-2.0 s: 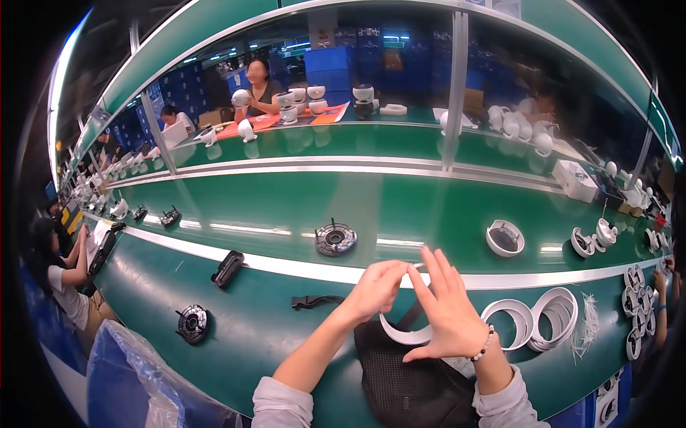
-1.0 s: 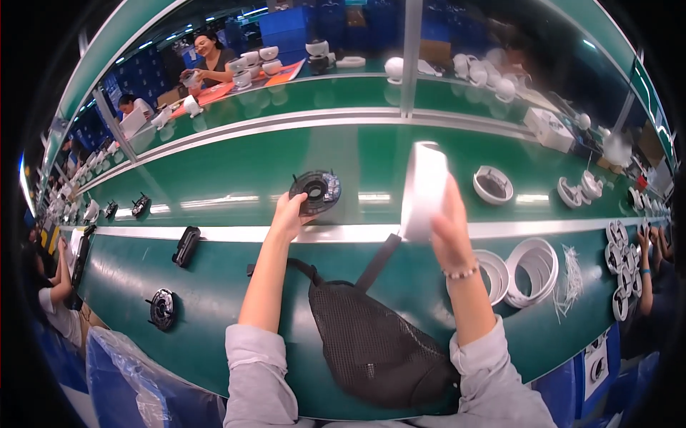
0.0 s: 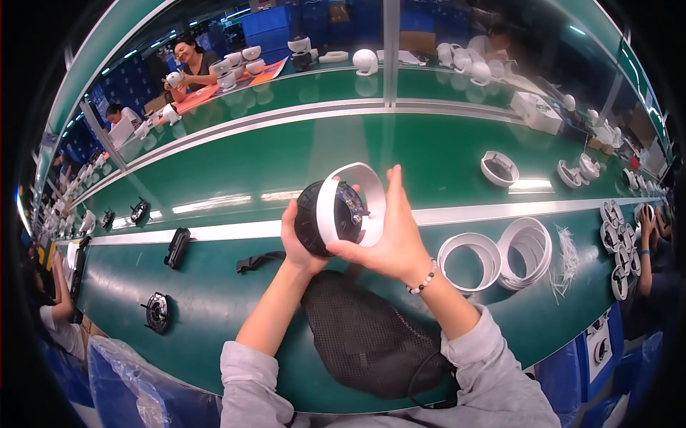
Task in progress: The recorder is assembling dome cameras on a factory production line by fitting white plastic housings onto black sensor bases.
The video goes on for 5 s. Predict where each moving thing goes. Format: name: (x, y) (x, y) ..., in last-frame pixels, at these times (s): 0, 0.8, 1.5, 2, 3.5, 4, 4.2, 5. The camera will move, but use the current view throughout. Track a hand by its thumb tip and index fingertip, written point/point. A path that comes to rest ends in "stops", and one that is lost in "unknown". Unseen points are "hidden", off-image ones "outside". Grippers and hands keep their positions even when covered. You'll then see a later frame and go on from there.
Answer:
black round sensor base: (328, 217) (348, 219) (338, 246) (348, 250) (515, 204) (385, 189) (367, 182) (430, 199)
white plastic housing ring: (352, 209) (347, 220) (350, 236) (363, 239) (519, 209) (383, 186) (367, 181) (433, 183)
white plastic housing ring: (468, 261) (468, 261) (468, 261) (468, 261) (468, 261) (468, 261) (468, 261) (437, 252)
left hand: (292, 196)/(341, 183) (297, 204)/(353, 190) (357, 205)/(385, 201) (364, 212)/(381, 203) (305, 199)/(308, 185) (308, 169)/(323, 181) (317, 166)/(327, 183) (268, 203)/(264, 193)
right hand: (333, 253)/(397, 169) (338, 262)/(383, 176) (357, 258)/(385, 176) (352, 276)/(378, 178) (408, 170)/(386, 191) (440, 242)/(474, 168) (470, 292)/(484, 220) (437, 295)/(443, 198)

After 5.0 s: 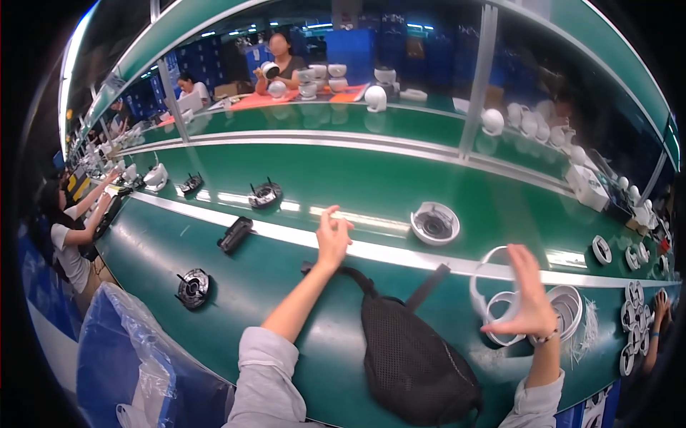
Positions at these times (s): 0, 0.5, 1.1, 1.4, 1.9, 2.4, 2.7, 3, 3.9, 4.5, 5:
black round sensor base: (265, 195) (265, 195) (265, 195) (265, 195) (322, 199) (404, 259) (405, 310) (386, 313) (376, 318) (390, 316) (400, 316)
white plastic housing ring: (497, 294) (377, 341) (376, 342) (377, 340) (391, 326) (444, 265) (422, 291) (425, 291) (414, 310) (405, 314) (397, 315)
left hand: (345, 219)/(341, 209) (409, 293)/(410, 286) (406, 287)/(407, 281) (314, 187)/(302, 179) (313, 203)/(310, 202) (405, 282)/(396, 256) (357, 282)/(422, 285) (357, 291)/(394, 281) (335, 311)/(378, 285) (350, 305)/(389, 286) (343, 305)/(397, 288)
right hand: (486, 331)/(510, 250) (401, 378)/(368, 308) (398, 379)/(365, 309) (402, 380)/(366, 310) (419, 366)/(389, 288) (448, 287)/(463, 238) (417, 333)/(437, 249) (420, 330)/(441, 250) (415, 355)/(427, 270) (396, 364)/(421, 274) (387, 362)/(427, 272)

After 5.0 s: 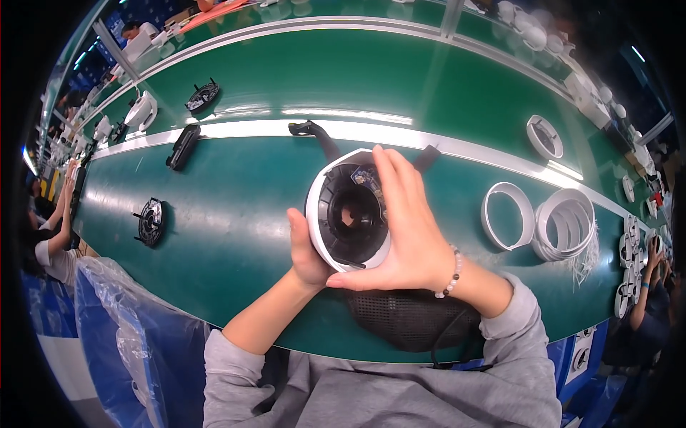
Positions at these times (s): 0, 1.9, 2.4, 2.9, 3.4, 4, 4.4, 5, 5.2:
black round sensor base: (352, 214) (496, 138) (470, 146) (414, 168) (440, 177) (422, 84) (400, 80) stops
white plastic housing ring: (349, 212) (522, 149) (471, 147) (414, 171) (444, 180) (426, 85) (402, 80) stops
black round sensor base: (203, 97) (203, 97) (203, 97) (203, 97) (203, 97) (203, 97) (203, 97) (308, 77) (278, 71)
white plastic housing ring: (508, 216) (508, 216) (508, 216) (508, 216) (508, 216) (508, 216) (508, 216) (508, 216) (434, 227)
left hand: (273, 206)/(352, 174) (341, 111)/(351, 109) (390, 115)/(404, 129) (402, 139)/(406, 139) (434, 123)/(426, 137) (383, 71)/(384, 84) (357, 67)/(365, 88) (294, 86)/(285, 76) (296, 90)/(296, 84)
right hand: (343, 279)/(385, 147) (471, 106)/(463, 103) (490, 126)/(471, 111) (450, 120)/(439, 134) (476, 111)/(470, 134) (482, 109)/(495, 93) (479, 242)/(499, 170) (458, 194)/(467, 157) (438, 198)/(433, 176)

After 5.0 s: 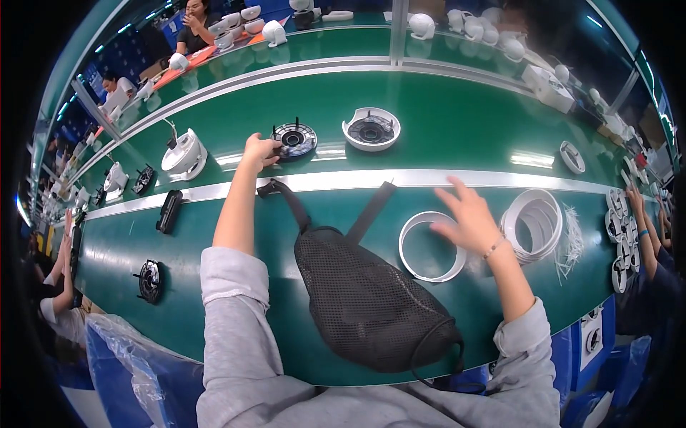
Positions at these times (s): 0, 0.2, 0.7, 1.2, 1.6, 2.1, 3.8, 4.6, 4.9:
black round sensor base: (294, 140) (284, 139) (260, 197) (260, 220) (218, 256) (208, 256) (163, 260) (237, 143) (259, 141)
white plastic housing ring: (432, 246) (425, 256) (405, 224) (356, 200) (267, 234) (240, 243) (175, 258) (240, 143) (260, 140)
white plastic housing ring: hidden hidden hidden hidden hidden hidden (327, 263) (327, 263) (357, 234)
left hand: (276, 143)/(265, 134) (279, 148)/(278, 142) (290, 207)/(284, 181) (299, 231)/(292, 199) (218, 240)/(290, 212) (218, 211)/(271, 207) (180, 215)/(216, 223) (240, 125)/(257, 130) (224, 138)/(233, 138)
right hand: (440, 223)/(443, 188) (423, 230)/(415, 211) (414, 228)/(450, 188) (350, 230)/(399, 156) (277, 276)/(313, 171) (246, 282)/(288, 186) (212, 296)/(192, 212) (311, 170)/(345, 129) (387, 193)/(402, 187)

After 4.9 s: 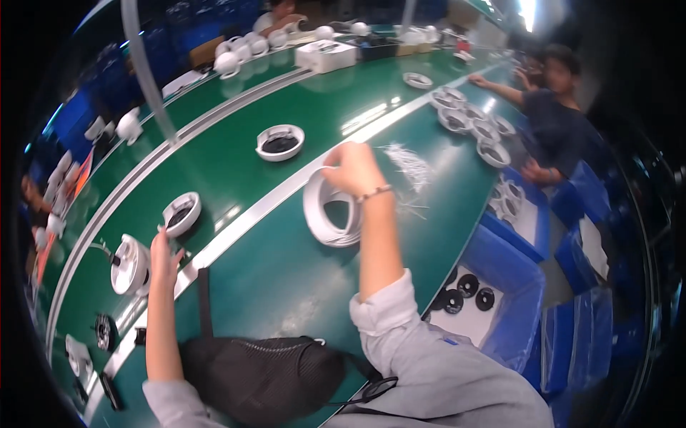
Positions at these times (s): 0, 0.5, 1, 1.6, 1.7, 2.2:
white plastic housing ring: (334, 201) (156, 285) (171, 302) (174, 340) (173, 341) (167, 306)
black round sensor base: (104, 331) (104, 331) (104, 331) (104, 331) (104, 331) (104, 300)
left hand: (164, 226)/(167, 227) (151, 323)/(155, 294) (140, 326)/(159, 315) (100, 306)/(98, 303) (105, 308)/(96, 310) (117, 300)/(113, 292)
right hand: (332, 169)/(336, 162) (183, 239)/(189, 239) (184, 284)/(185, 253) (208, 370)/(154, 297) (207, 372)/(155, 294) (172, 292)/(168, 273)

